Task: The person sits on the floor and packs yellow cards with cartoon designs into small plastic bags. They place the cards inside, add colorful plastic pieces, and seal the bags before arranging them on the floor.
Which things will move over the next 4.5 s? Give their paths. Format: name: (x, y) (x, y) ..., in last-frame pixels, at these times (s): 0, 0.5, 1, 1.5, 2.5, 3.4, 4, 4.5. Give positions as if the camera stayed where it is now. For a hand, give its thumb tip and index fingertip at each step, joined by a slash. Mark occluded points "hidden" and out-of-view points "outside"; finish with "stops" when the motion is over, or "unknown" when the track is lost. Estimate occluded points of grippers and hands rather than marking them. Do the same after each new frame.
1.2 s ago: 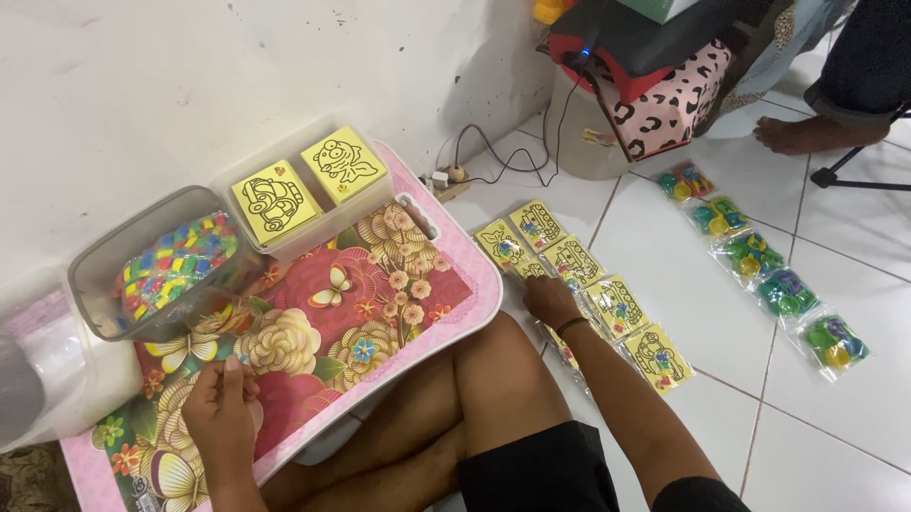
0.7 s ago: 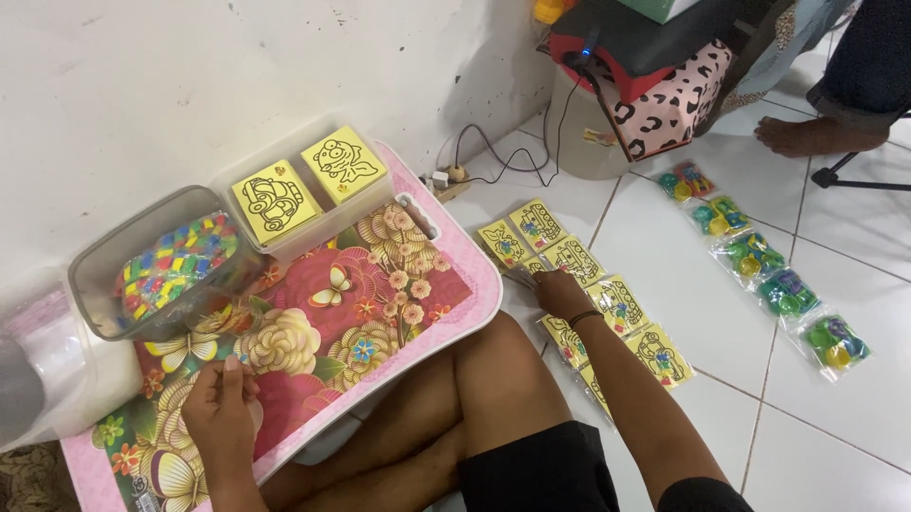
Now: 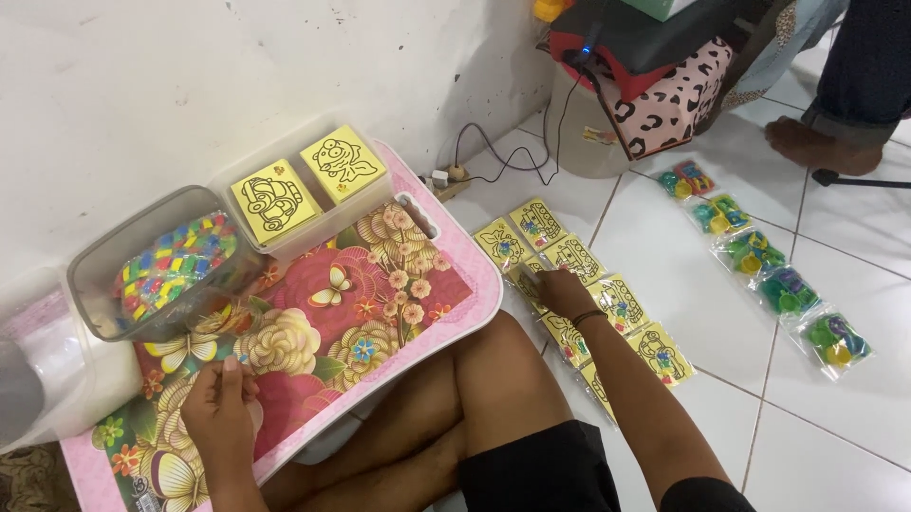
right hand: (540, 286)/(537, 284) (540, 285)/(538, 287) (527, 292)/(534, 284) (562, 283)/(559, 267) (574, 269)/(567, 259) (573, 272)/(572, 267) (557, 278)/(577, 240) (556, 273)/(571, 238)

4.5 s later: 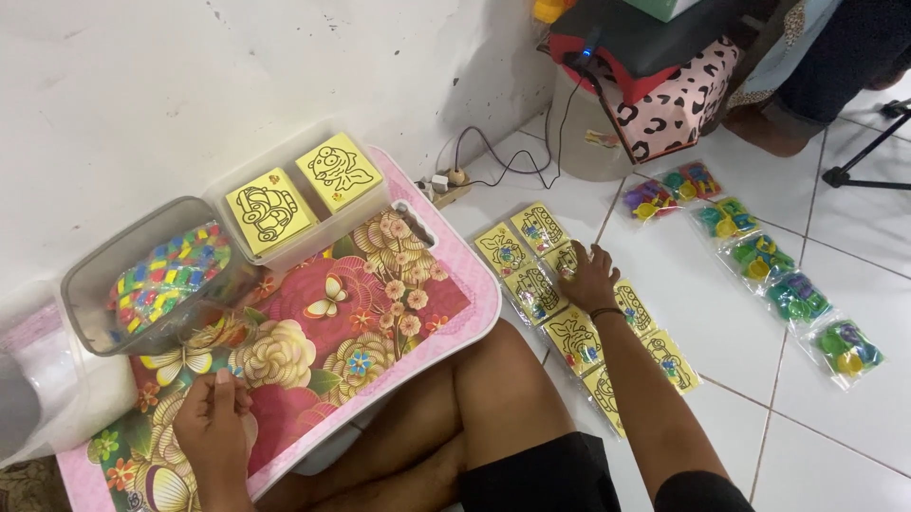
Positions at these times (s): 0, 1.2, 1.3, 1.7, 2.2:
right hand: (560, 278)/(575, 241) (618, 288)/(634, 260) (620, 302)/(640, 271) (603, 313)/(620, 277) (606, 312)/(620, 278)

